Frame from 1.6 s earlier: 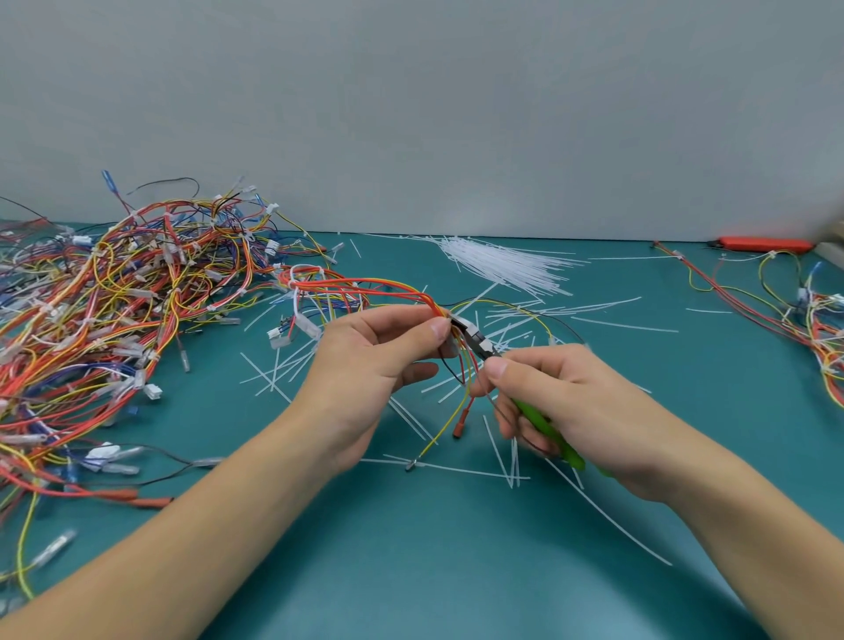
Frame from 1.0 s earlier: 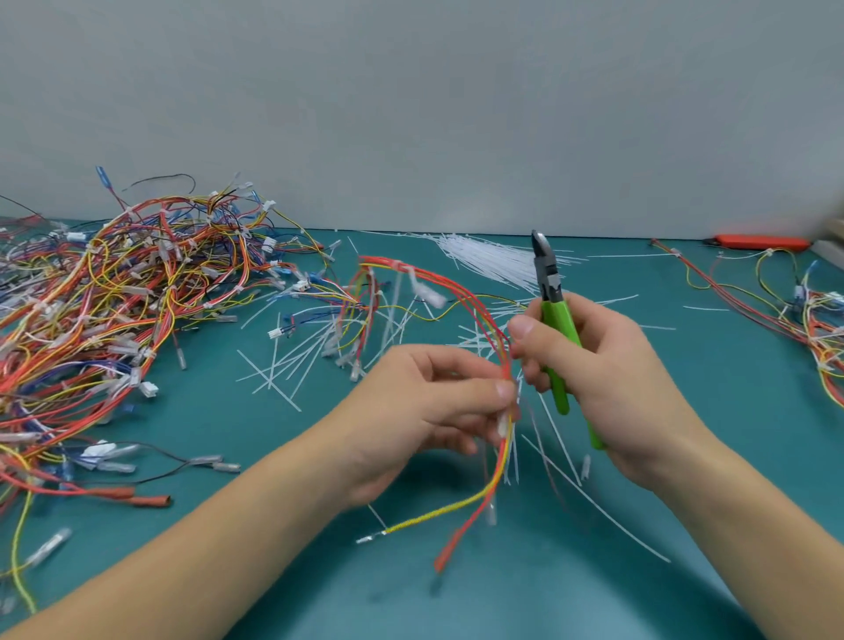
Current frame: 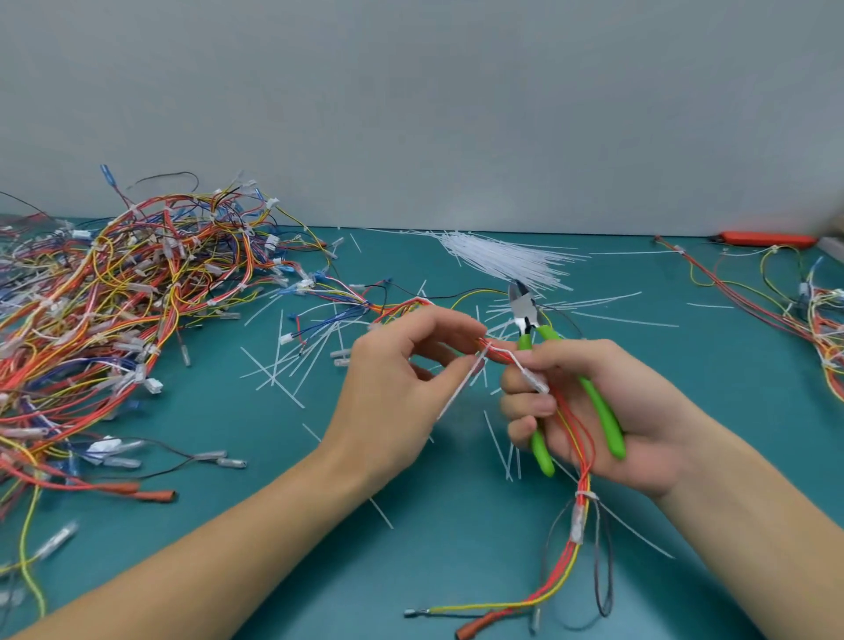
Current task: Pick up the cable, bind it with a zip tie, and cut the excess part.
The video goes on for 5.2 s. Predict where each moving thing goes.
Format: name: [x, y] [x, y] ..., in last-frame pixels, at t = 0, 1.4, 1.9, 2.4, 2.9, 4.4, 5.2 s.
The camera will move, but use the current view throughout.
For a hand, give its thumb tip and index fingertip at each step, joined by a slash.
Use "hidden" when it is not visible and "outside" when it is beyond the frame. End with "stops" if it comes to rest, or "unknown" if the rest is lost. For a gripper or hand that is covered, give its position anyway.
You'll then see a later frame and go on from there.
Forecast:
green-handled wire cutters: [546, 356] [541, 361] [550, 346] [550, 342] [544, 347] [527, 403] [545, 372]
multicolored wire harness: [494, 348] [465, 389] [486, 376] [486, 373] [483, 386] [462, 352] [497, 385]
left hand: [475, 360]/[481, 341] [487, 355]/[479, 374] [501, 369]/[508, 389] [492, 364]/[495, 376] [494, 381]/[496, 399] [453, 341]/[460, 343] [501, 382]/[497, 401]
right hand: [507, 363]/[490, 355] [494, 399]/[493, 375] [500, 371]/[500, 347] [499, 361]/[500, 339] [495, 373]/[492, 347] [482, 369]/[472, 405] [495, 348]/[503, 386]

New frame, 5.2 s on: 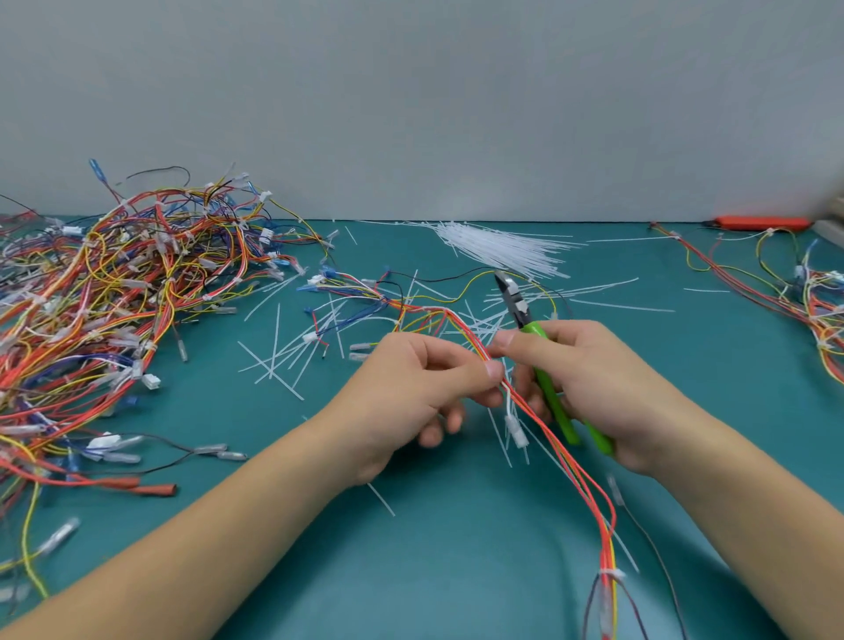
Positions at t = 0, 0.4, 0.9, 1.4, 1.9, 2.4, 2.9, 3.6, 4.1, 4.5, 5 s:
green-handled wire cutters: [543, 358] [536, 362] [489, 400] [502, 368] [557, 325] [557, 331] [505, 386] [508, 391] [503, 394] [501, 399] [531, 352]
multicolored wire harness: [496, 372] [498, 369] [448, 414] [439, 417] [463, 424] [466, 425] [461, 391] [467, 401] [470, 403] [465, 411] [480, 443]
left hand: [500, 369]/[497, 388] [437, 332]/[433, 353] [453, 332]/[431, 367] [448, 334]/[447, 351] [455, 341]/[469, 351] [454, 341]/[456, 351] [431, 306]/[440, 315] [441, 312]/[449, 324] [442, 318]/[450, 327] [446, 324]/[455, 329] [472, 346]/[453, 368]
right hand: [493, 335]/[502, 373] [487, 367]/[491, 385] [446, 420]/[470, 425] [458, 375]/[462, 382] [505, 328]/[509, 308] [510, 316]/[510, 311] [465, 355]/[449, 387] [467, 361]/[453, 397] [466, 357]/[459, 401] [471, 359]/[454, 403] [488, 340]/[479, 345]

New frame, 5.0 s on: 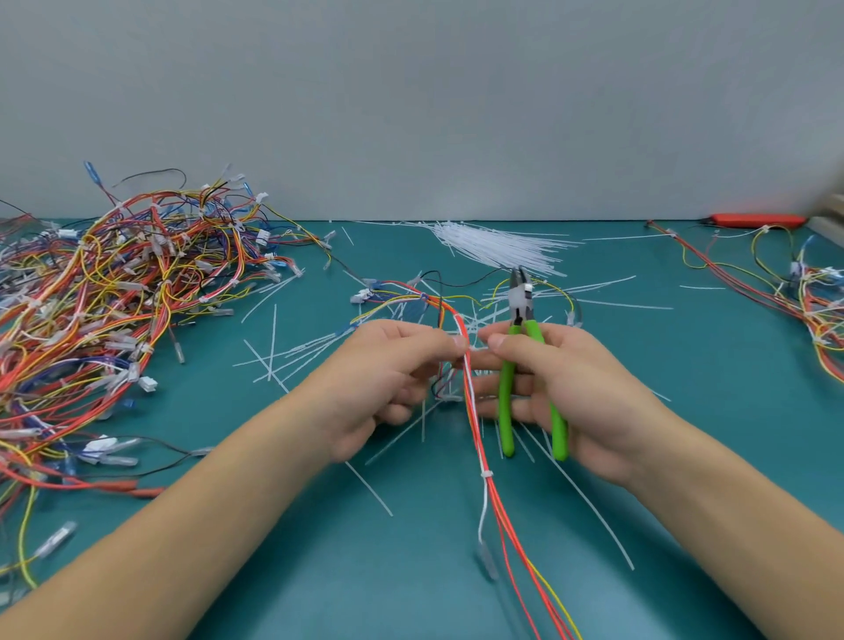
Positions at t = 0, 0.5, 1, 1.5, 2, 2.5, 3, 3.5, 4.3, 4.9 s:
green-handled wire cutters: [527, 351] [535, 333] [521, 346] [526, 332] [504, 358] [500, 359] [499, 364] [534, 357] [535, 350] [552, 342]
multicolored wire harness: [477, 442] [490, 455] [463, 458] [470, 440] [483, 427] [494, 440] [496, 440] [499, 447] [521, 450] [535, 453]
left hand: [469, 346]/[450, 368] [473, 329]/[458, 339] [449, 330]/[462, 329] [431, 321]/[443, 320] [435, 313]/[447, 311] [446, 323]/[455, 320] [448, 327]/[453, 327] [452, 324]/[454, 326] [405, 305]/[413, 302] [441, 337]/[444, 332]
right hand: [485, 340]/[476, 344] [496, 334]/[488, 309] [480, 344]/[458, 317] [492, 327]/[480, 314] [474, 353]/[488, 378] [469, 353]/[487, 378] [467, 354]/[487, 394] [492, 321]/[495, 351] [491, 340]/[486, 338] [508, 334]/[501, 323]

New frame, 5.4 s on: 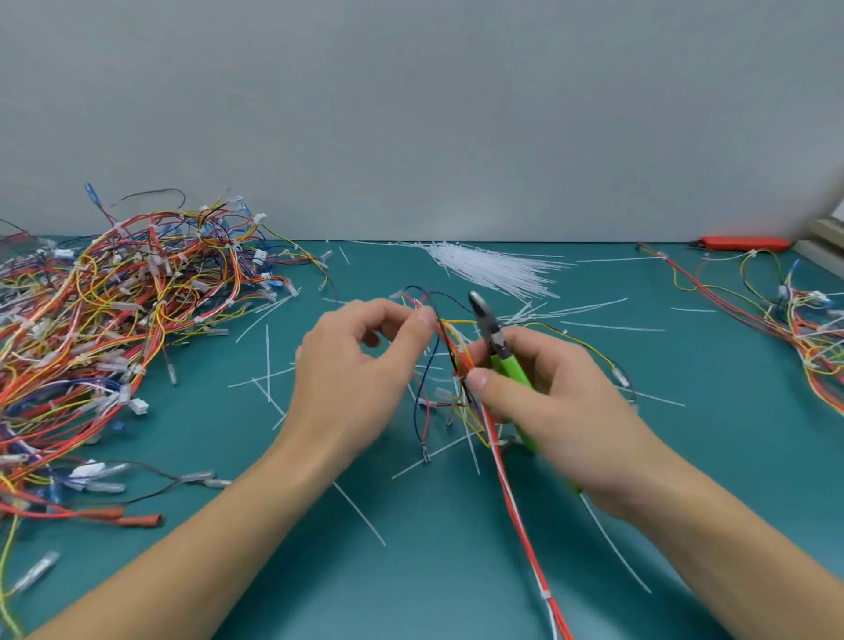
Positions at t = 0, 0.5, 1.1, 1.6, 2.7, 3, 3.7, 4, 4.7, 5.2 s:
green-handled wire cutters: [513, 372] [484, 404] [528, 362] [505, 403] [523, 389] [524, 383] [541, 361] [547, 363] [536, 383] [530, 389]
multicolored wire harness: [500, 468] [481, 478] [450, 484] [450, 471] [453, 476] [457, 471] [555, 464] [574, 451] [564, 449] [525, 475]
left hand: [427, 310]/[424, 331] [444, 331]/[440, 345] [434, 324]/[438, 342] [425, 323]/[433, 323] [431, 330]/[436, 333] [428, 322]/[438, 350] [425, 345]/[442, 340] [468, 382]/[448, 337] [484, 357]/[470, 343] [488, 385]/[492, 351]
right hand: [468, 378]/[469, 371] [446, 410]/[442, 390] [482, 356]/[477, 346] [473, 359]/[438, 394] [492, 332]/[463, 369] [482, 366]/[470, 365] [499, 356]/[494, 347] [513, 358]/[502, 345] [501, 367]/[500, 341] [482, 388]/[482, 364]

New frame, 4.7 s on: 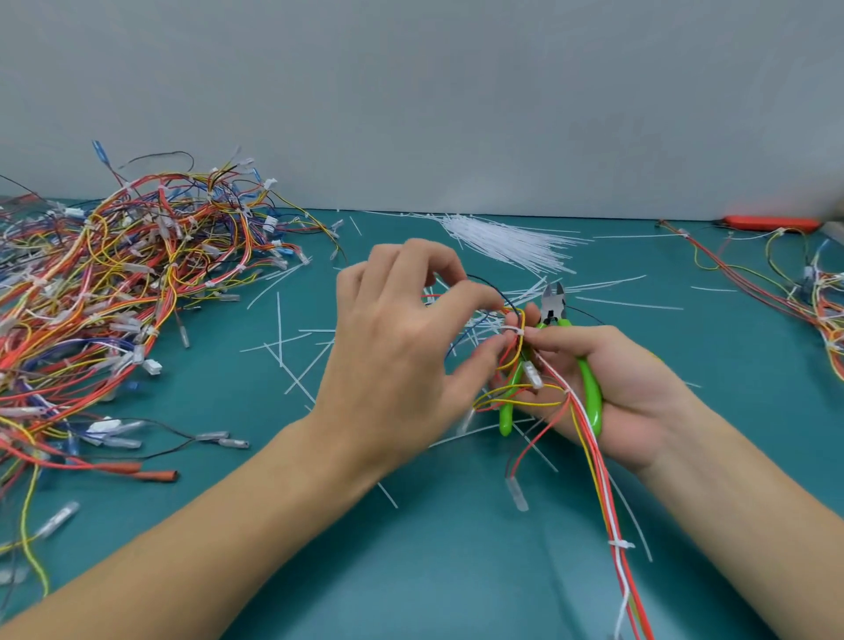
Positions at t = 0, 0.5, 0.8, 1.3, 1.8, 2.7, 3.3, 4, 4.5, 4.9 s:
green-handled wire cutters: [554, 354] [547, 360] [579, 324] [540, 344] [535, 350] [544, 341] [554, 354] [595, 300] [530, 362] [493, 403]
multicolored wire harness: [580, 420] [538, 445] [510, 413] [498, 412] [495, 413] [498, 413] [540, 439] [605, 404] [565, 439] [535, 467]
left hand: [503, 325]/[488, 311] [504, 354]/[509, 321] [474, 323]/[469, 323] [456, 314]/[456, 295] [460, 316]/[472, 286] [462, 321]/[472, 281] [496, 344]/[503, 328] [410, 309]/[416, 303] [411, 301]/[424, 263] [361, 281]/[416, 252]
right hand: [519, 337]/[518, 311] [498, 358]/[499, 333] [530, 305]/[527, 308] [502, 342]/[510, 343] [506, 342]/[503, 341] [505, 333]/[540, 365] [497, 338]/[508, 344] [539, 298]/[547, 277] [500, 369]/[478, 343] [462, 408]/[441, 383]

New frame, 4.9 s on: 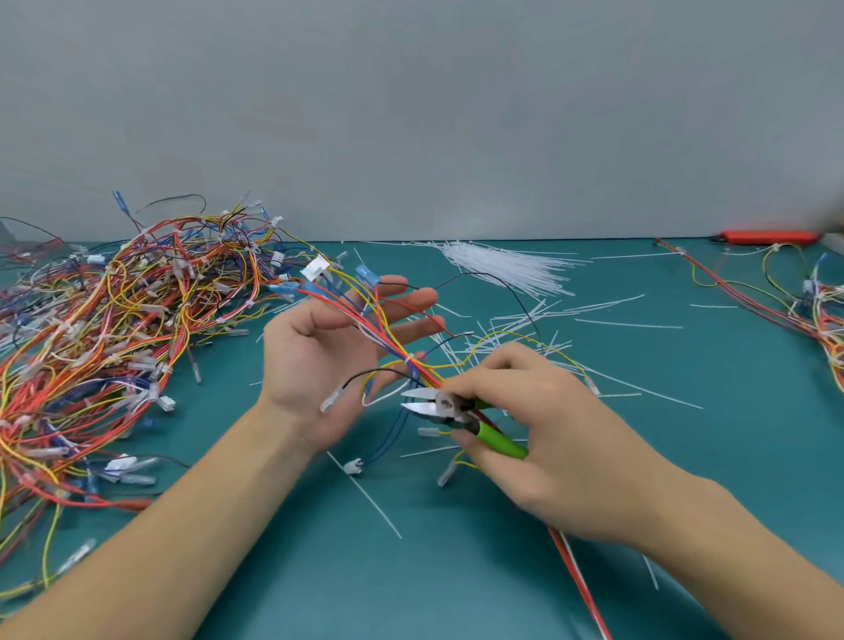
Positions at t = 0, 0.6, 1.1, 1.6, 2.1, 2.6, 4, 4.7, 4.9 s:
green-handled wire cutters: [491, 431] [460, 474] [523, 380] [521, 237] [614, 273] [721, 377] [750, 318] stops
multicolored wire harness: [533, 495] [491, 529] [545, 479] [532, 372] [429, 415] [413, 412] [412, 315] [471, 303] [460, 293]
left hand: [360, 319]/[412, 288] [344, 305]/[401, 288] [368, 305]/[401, 300] [444, 319]/[463, 331] [437, 336]/[438, 340] [419, 318]/[419, 323] [416, 317]/[421, 287] [464, 338]/[495, 335] [436, 314]/[475, 312]
right hand: [461, 437]/[440, 413] [421, 480]/[402, 450] [473, 385]/[454, 372] [494, 231]/[486, 201] [564, 258]/[565, 269] [694, 344]/[712, 346] [425, 221]/[425, 185] [533, 174]/[537, 139] [531, 184]/[530, 148]

